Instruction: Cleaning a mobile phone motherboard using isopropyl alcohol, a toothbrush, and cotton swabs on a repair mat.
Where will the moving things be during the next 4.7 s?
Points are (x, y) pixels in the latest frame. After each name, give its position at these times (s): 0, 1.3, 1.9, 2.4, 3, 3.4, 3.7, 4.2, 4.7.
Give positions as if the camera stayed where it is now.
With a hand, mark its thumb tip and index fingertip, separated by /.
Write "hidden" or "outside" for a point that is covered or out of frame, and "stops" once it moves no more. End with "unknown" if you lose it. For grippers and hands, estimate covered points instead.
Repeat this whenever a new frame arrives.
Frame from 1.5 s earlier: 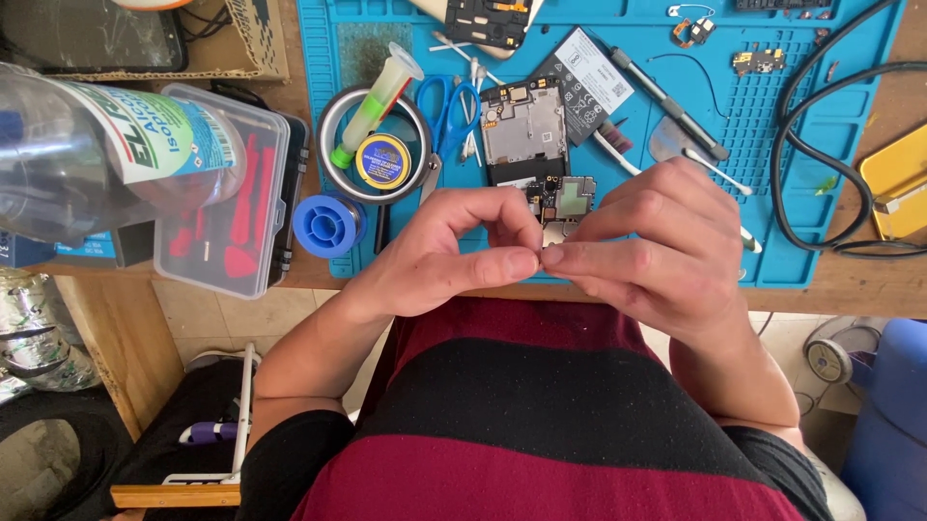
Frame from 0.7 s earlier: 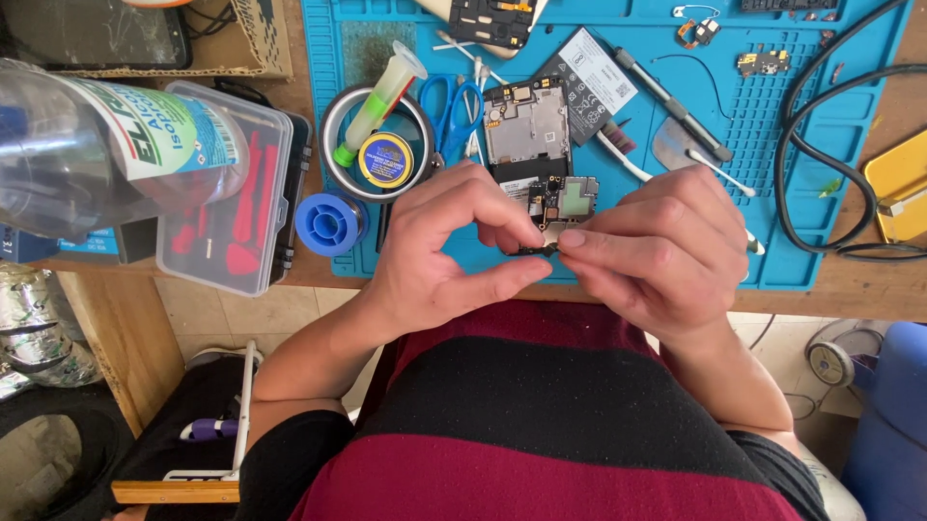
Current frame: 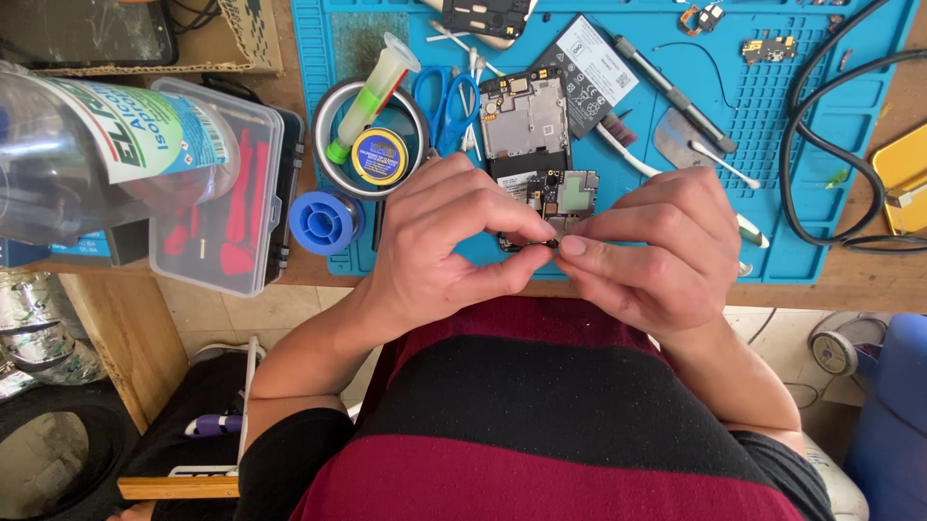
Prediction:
phone motherboard with green pad: (561, 207) (590, 233) (597, 259) (607, 260) (618, 258) (624, 262) (625, 260) (640, 263) (641, 259)
left hand: (556, 240)/(548, 231) (551, 243)/(541, 236) (571, 279)/(576, 267) (575, 328)/(576, 230) (587, 329)/(567, 249) (587, 335)/(566, 262) (584, 327)/(564, 265) (599, 334)/(577, 258) (605, 333)/(576, 249)
right hand: (569, 267)/(572, 245) (589, 294)/(629, 196) (597, 319)/(632, 217) (611, 322)/(663, 241) (617, 320)/(637, 262) (613, 330)/(614, 288) (619, 316)/(628, 288) (634, 322)/(627, 297) (647, 330)/(646, 285)

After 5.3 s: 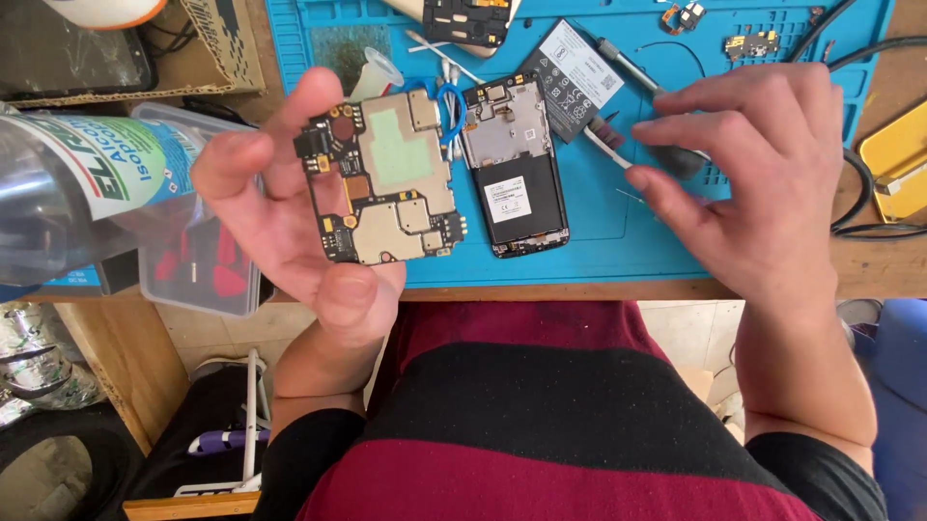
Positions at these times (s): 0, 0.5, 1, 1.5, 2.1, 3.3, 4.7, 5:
phone motherboard with green pad: (384, 177) (382, 219) (411, 222) (503, 259) (556, 320) (578, 300) (600, 290) (595, 291)
left hand: (360, 272)/(262, 152) (362, 302)/(265, 170) (382, 297)/(305, 159) (443, 296)/(455, 207) (515, 285)/(563, 267) (538, 266)/(588, 266) (587, 277)/(599, 268) (586, 274)/(596, 266)
right hand: (628, 166)/(646, 129) (483, 124)/(537, 101) (508, 110)/(533, 118) (639, 234)/(668, 206) (576, 310)/(564, 286) (607, 313)/(628, 214) (613, 294)/(648, 301) (605, 301)/(637, 292)

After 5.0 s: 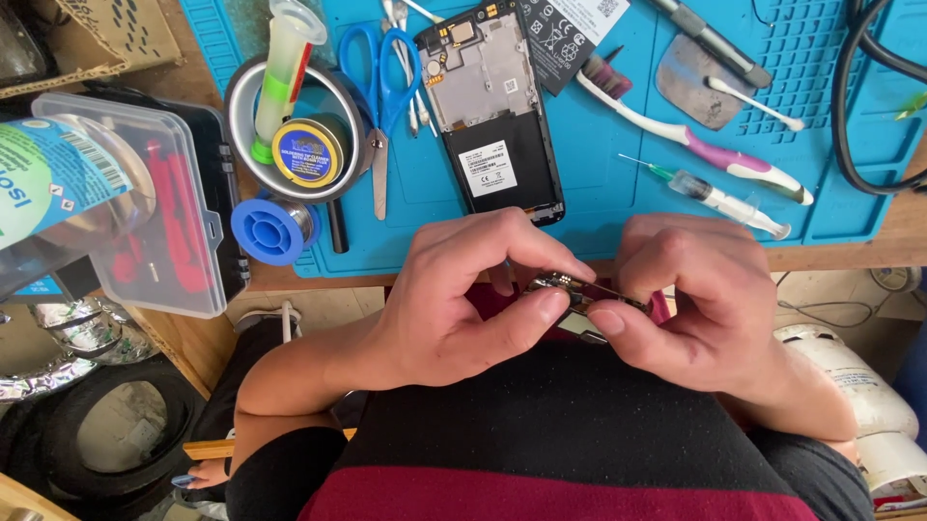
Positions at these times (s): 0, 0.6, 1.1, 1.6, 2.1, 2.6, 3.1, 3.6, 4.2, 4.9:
phone motherboard with green pad: (582, 304) (581, 288) (578, 285) (580, 282) (591, 287) (579, 274) (578, 276) (584, 283) (588, 290) (590, 278)
right hand: (594, 315)/(638, 298) (590, 289)/(603, 272) (598, 288)/(604, 268) (595, 298)/(610, 278) (612, 297)/(629, 272) (595, 282)/(611, 273) (597, 285)/(618, 275) (610, 301)/(627, 283) (613, 307)/(659, 304) (604, 280)/(625, 257)

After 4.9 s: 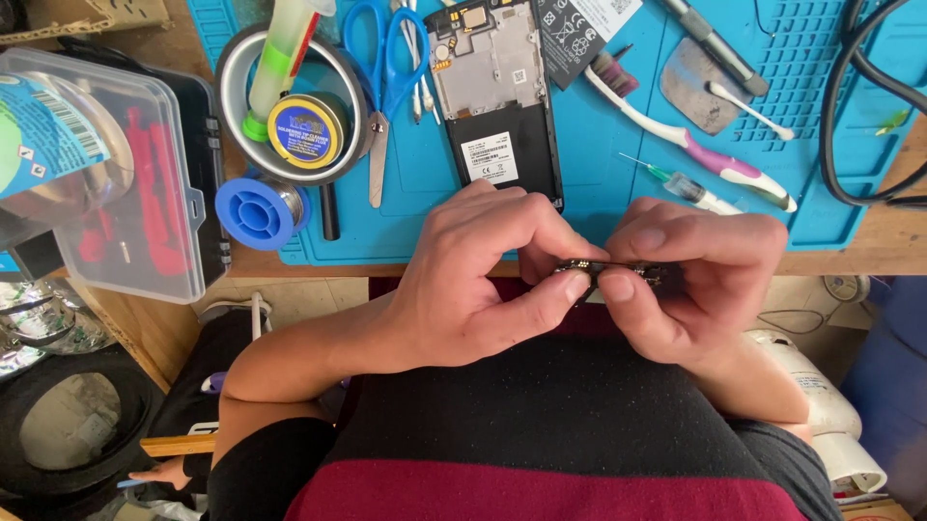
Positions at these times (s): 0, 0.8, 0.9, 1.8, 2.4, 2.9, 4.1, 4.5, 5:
phone motherboard with green pad: (604, 272) (600, 308) (594, 307) (571, 284) (633, 311) (629, 319) (563, 324) (603, 207) (692, 149)
left hand: (583, 278)/(589, 269) (589, 369)/(591, 245) (586, 376)/(585, 246) (548, 364)/(527, 210) (606, 373)/(567, 251) (607, 369)/(593, 273) (542, 364)/(510, 263) (569, 289)/(521, 167) (511, 253)/(510, 26)
right hand: (615, 274)/(635, 253) (626, 255)/(651, 216) (628, 265)/(647, 223) (592, 353)/(663, 203) (624, 363)/(722, 238) (613, 369)/(722, 264) (549, 371)/(644, 277) (599, 268)/(676, 145) (664, 214)/(808, 89)

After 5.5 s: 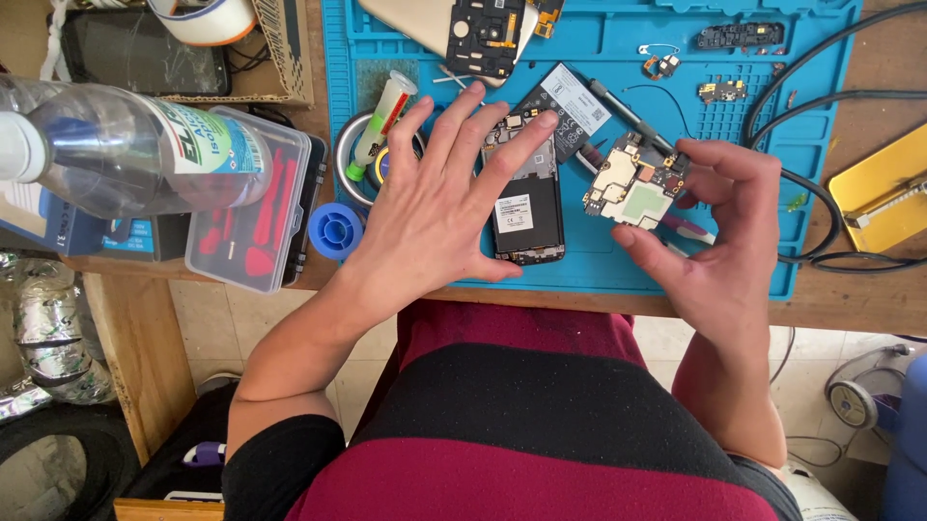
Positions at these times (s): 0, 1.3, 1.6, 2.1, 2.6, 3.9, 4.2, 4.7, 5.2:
phone motherboard with green pad: (636, 184) (562, 329) (551, 325) (610, 230) (615, 233) (568, 326) (550, 337) (567, 322) (546, 329)
opened black phone chassis: (523, 185) (533, 272) (520, 263) (521, 257) (532, 267) (539, 250) (532, 247) stops
left hand: (519, 279)/(545, 118) (454, 240)/(544, 132) (447, 200)/(572, 163) (476, 192)/(572, 163) (487, 190)/(588, 170) (494, 207)/(580, 167) (481, 211)/(569, 159) (472, 211)/(565, 155) (477, 208)/(574, 157)
right hand: (617, 229)/(693, 153) (590, 367)/(564, 270) (577, 364)/(554, 269) (606, 280)/(660, 186) (614, 284)/(669, 186) (567, 362)/(595, 287) (550, 366)/(561, 307) (563, 360)/(590, 282) (543, 361)/(574, 303)

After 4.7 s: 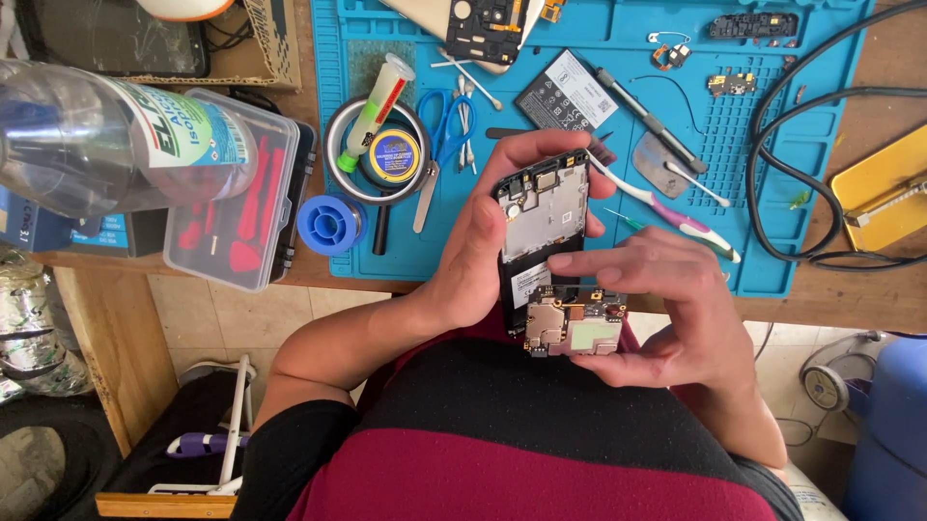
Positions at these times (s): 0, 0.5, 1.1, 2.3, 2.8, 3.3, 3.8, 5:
phone motherboard with green pad: (575, 323) (552, 329) (578, 325) (552, 333) (599, 331) (602, 328) (649, 253) (655, 291)
left hand: (485, 211)/(578, 148) (490, 208)/(588, 151) (490, 192)/(599, 148) (506, 188)/(609, 153) (497, 189)/(609, 154) (486, 166)/(584, 161) (480, 163)/(591, 149) (486, 163)/(589, 151)
right hand: (569, 361)/(601, 282) (549, 362)/(580, 302) (572, 361)/(620, 285) (552, 358)/(574, 294) (595, 371)/(638, 284) (594, 364)/(648, 277) (625, 299)/(722, 214) (630, 340)/(726, 257)

